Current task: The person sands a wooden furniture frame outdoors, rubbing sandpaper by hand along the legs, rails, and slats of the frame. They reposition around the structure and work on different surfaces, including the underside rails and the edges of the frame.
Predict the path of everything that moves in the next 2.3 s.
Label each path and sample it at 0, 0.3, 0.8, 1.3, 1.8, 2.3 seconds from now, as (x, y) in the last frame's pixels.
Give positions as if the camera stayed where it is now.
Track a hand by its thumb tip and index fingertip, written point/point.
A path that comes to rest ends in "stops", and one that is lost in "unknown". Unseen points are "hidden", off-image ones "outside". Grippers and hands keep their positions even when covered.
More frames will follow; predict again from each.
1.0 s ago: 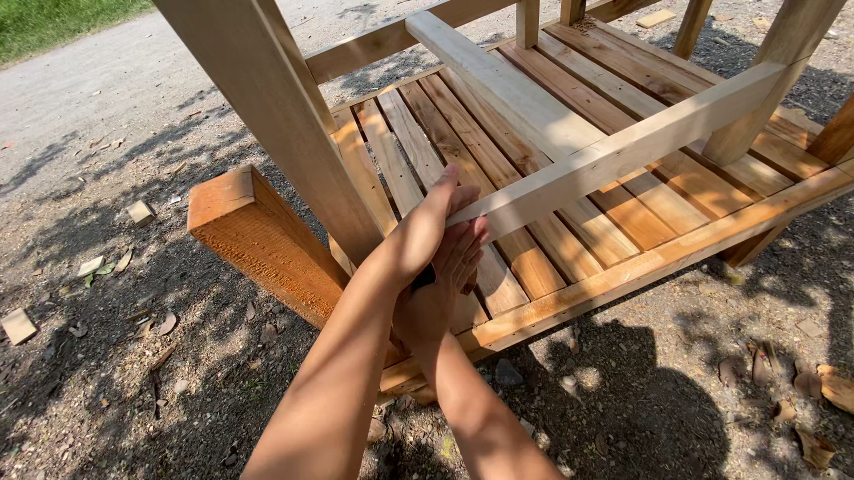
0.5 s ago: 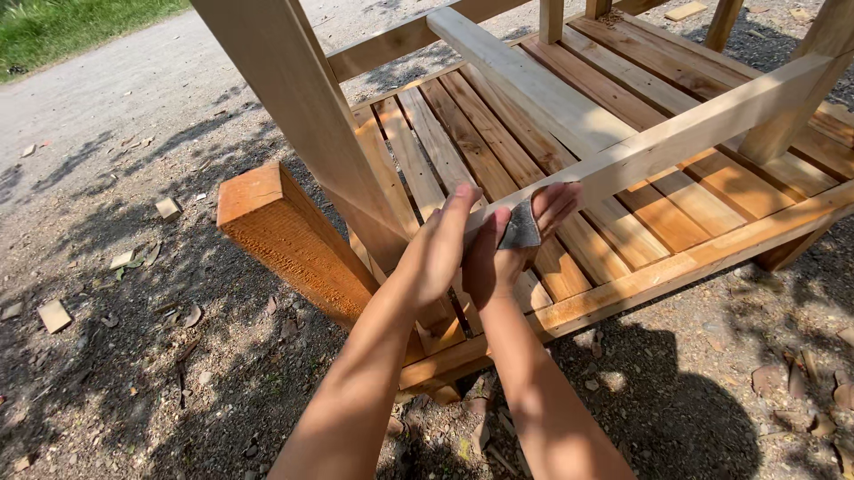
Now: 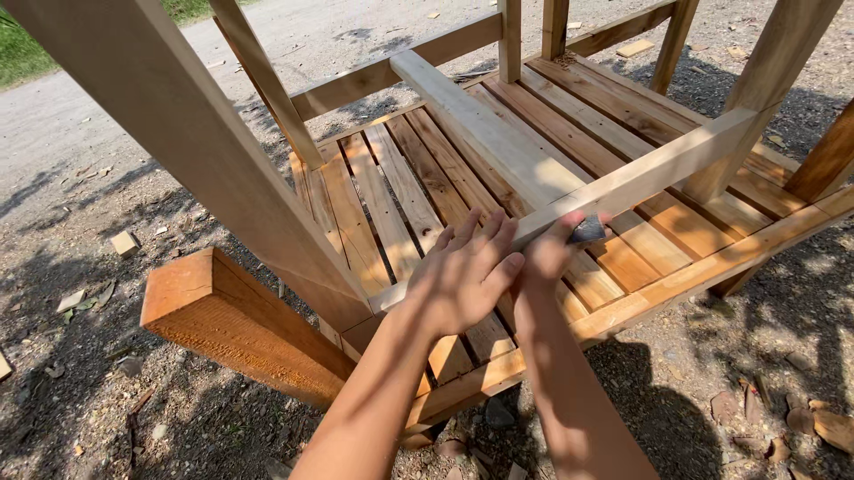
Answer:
sandpaper sheet, grey with yellow backing: (586, 231) (519, 275) (576, 246) (614, 213) (542, 247) (511, 261)
left hand: (511, 254)/(505, 215) (523, 249)/(514, 211) (532, 238)/(523, 202) (489, 218)/(467, 187) (434, 207)/(429, 189) (430, 201)/(428, 190)
right hand: (577, 215)/(584, 204) (538, 253)/(554, 225) (592, 214)/(605, 219) (546, 201)/(543, 173) (486, 276)/(476, 232) (474, 283)/(454, 258)

